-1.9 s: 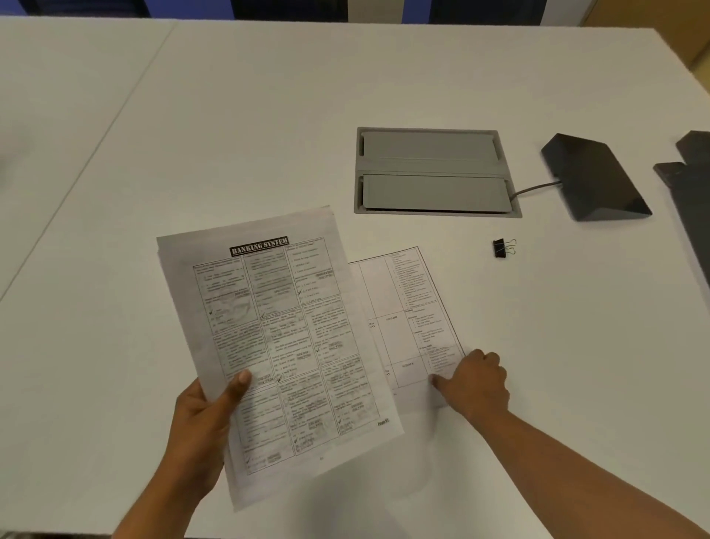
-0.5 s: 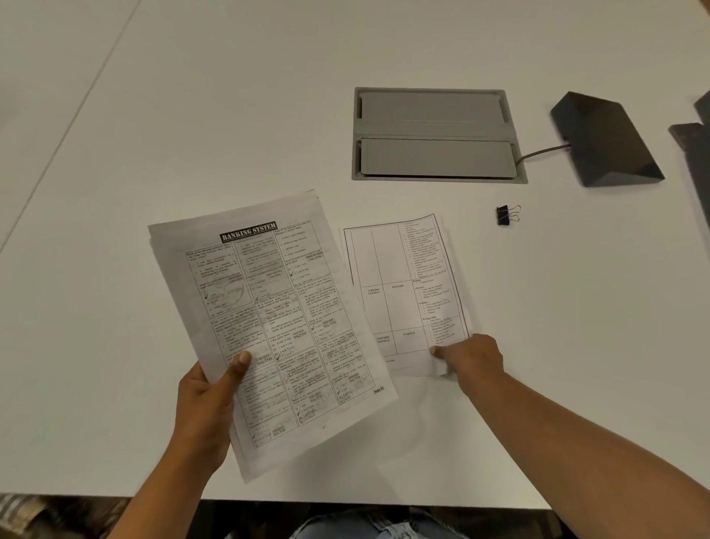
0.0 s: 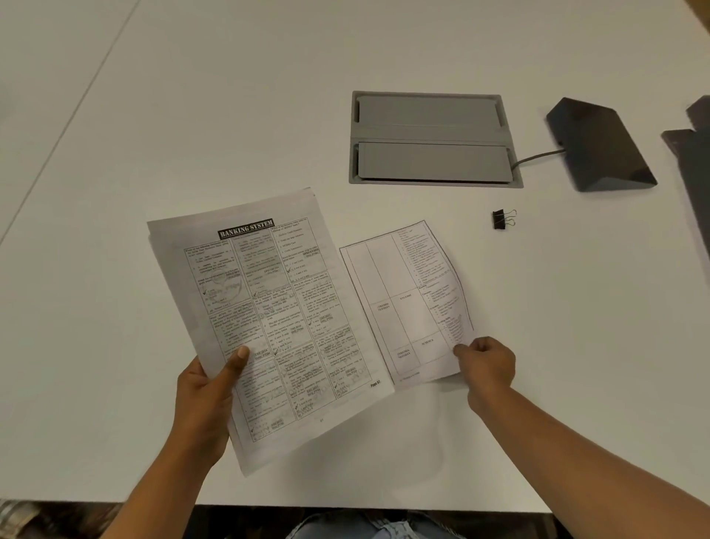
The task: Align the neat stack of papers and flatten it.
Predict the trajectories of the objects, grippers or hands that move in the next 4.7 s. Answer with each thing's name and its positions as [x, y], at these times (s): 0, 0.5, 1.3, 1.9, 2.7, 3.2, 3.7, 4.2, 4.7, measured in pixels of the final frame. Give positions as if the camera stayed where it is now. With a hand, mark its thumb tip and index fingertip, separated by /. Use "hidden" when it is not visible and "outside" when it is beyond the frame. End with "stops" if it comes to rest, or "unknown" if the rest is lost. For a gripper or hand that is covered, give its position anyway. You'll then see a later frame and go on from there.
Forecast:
stack of printed papers: [273, 329] [286, 326] [318, 324] [366, 295] [397, 297] [416, 308] [430, 256] [424, 274] [419, 281]
paper sheets with printed table: [408, 302] [430, 318] [469, 274] [404, 261] [397, 294] [413, 308] [427, 262] [424, 276] [419, 283]
left hand: [247, 350]/[246, 333] [259, 345]/[258, 330] [300, 334]/[301, 323] [336, 301]/[335, 292] [343, 295]/[337, 276] [373, 304]/[357, 280] [391, 274]/[377, 243] [362, 216]/[398, 227] [378, 287]/[372, 269]
right hand: [455, 352]/[469, 355] [476, 352]/[491, 351] [537, 346]/[525, 331] [465, 354]/[469, 327] [469, 281]/[458, 262] [463, 306]/[449, 276] [462, 266]/[466, 239] [478, 267]/[474, 243] [444, 303]/[450, 279]

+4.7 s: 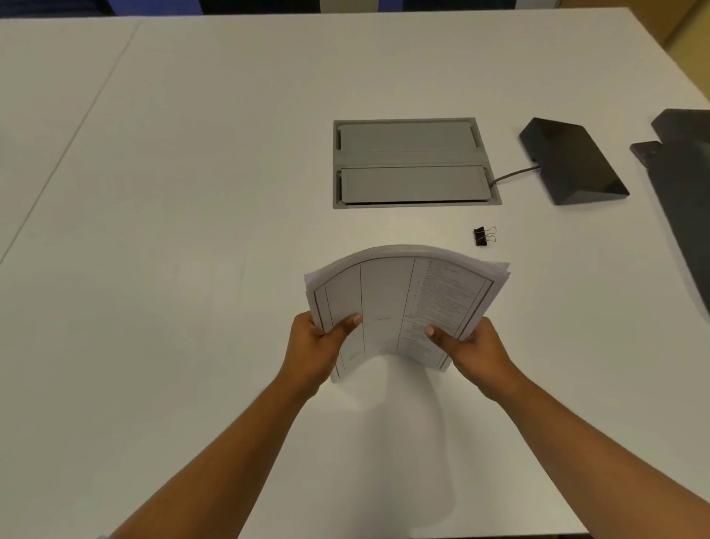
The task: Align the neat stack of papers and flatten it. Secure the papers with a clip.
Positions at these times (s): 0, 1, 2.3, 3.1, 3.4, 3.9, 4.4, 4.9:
stack of printed papers: [399, 304] [395, 310] [404, 287] [407, 293] [399, 296] [389, 297] stops
paper sheets with printed table: [399, 307] [395, 313] [404, 289] [407, 293] [399, 296] [389, 297] stops
black binder clip: [481, 236] [481, 236] [481, 236] [481, 236] [481, 236] [481, 236] [463, 230] [403, 216]
left hand: [359, 313]/[352, 296] [355, 302]/[349, 277] [359, 321]/[356, 308] [362, 293]/[364, 284] [351, 245]/[352, 237] [348, 243]/[350, 235] [351, 245]/[352, 237] [351, 248]/[353, 237]
right hand: [425, 325]/[430, 301] [459, 313]/[463, 261] [421, 329]/[425, 307] [438, 309]/[429, 303] [429, 314]/[419, 310] [478, 242]/[485, 245] [468, 224]/[472, 228] [411, 218]/[411, 204]

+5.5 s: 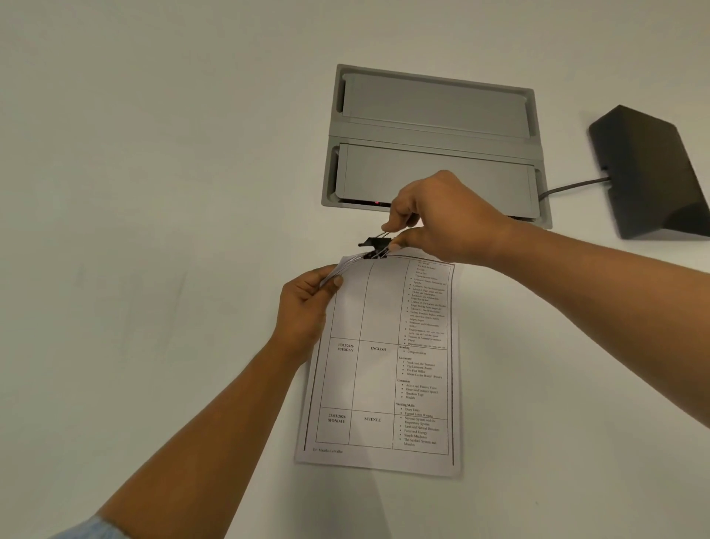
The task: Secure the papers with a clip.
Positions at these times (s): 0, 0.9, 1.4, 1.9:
stack of printed papers: [384, 361] [383, 356] [393, 334] [388, 334]
paper sheets with printed table: [384, 361] [383, 356] [393, 334] [388, 334]
black binder clip: [376, 247] [354, 240] [339, 230] [343, 233]
left hand: [338, 278]/[344, 262] [337, 273]/[342, 261] [330, 293]/[309, 263] [343, 361]/[327, 315]
right hand: [390, 241]/[388, 226] [457, 283]/[452, 285] [456, 304]/[446, 302] [414, 360]/[442, 313]

